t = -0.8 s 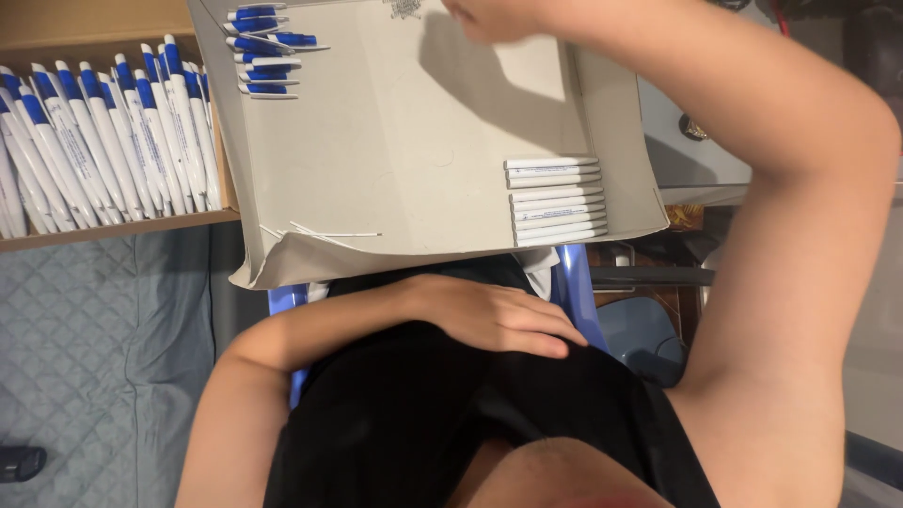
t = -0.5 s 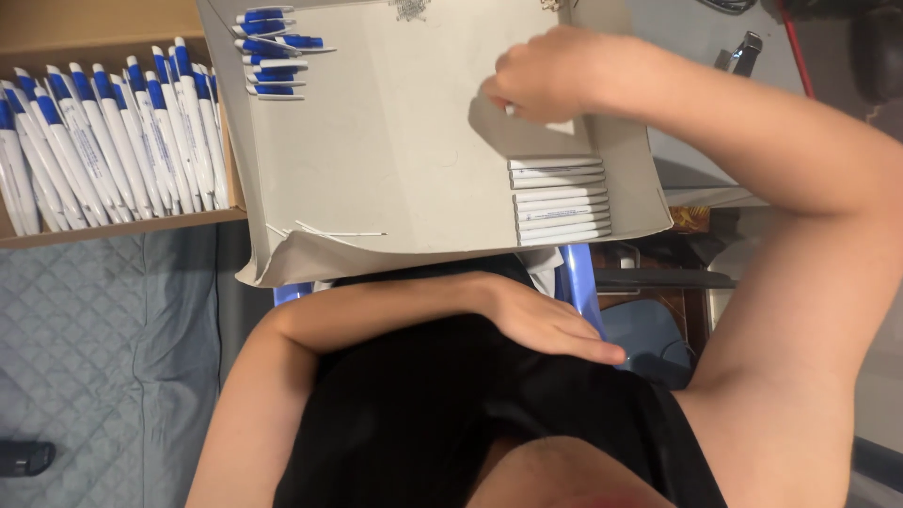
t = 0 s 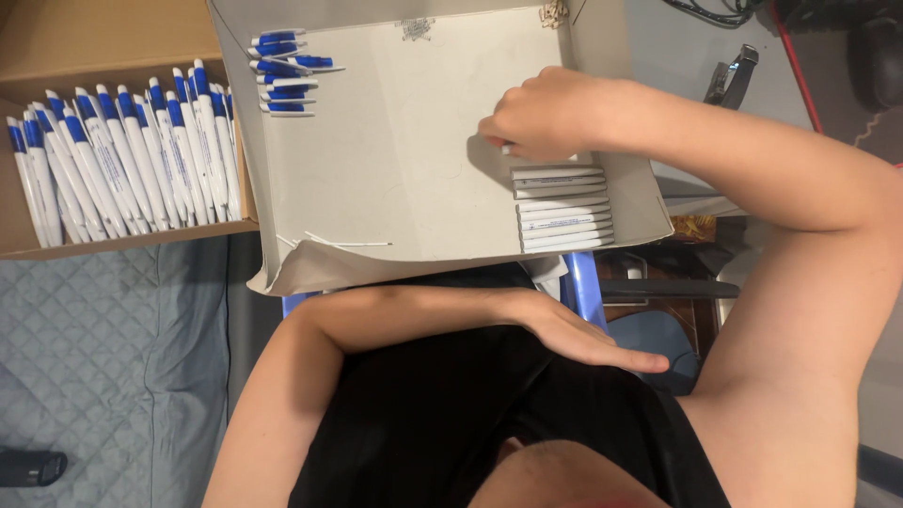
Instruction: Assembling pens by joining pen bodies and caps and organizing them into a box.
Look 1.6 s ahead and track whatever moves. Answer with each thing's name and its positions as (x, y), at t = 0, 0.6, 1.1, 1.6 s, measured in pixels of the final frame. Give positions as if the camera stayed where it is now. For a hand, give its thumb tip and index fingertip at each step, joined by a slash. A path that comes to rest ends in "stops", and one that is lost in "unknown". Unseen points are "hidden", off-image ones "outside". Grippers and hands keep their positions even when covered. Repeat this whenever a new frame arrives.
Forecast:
white pen barrel: (545, 155) (556, 163) (562, 162) hidden
left hand: (665, 361)/(622, 395) (654, 362)/(683, 360) (664, 320)/(635, 350) (487, 409)/(516, 397)
right hand: (513, 141)/(514, 145) (527, 149)/(532, 155) (532, 147)/(533, 157) (521, 165)/(525, 167)

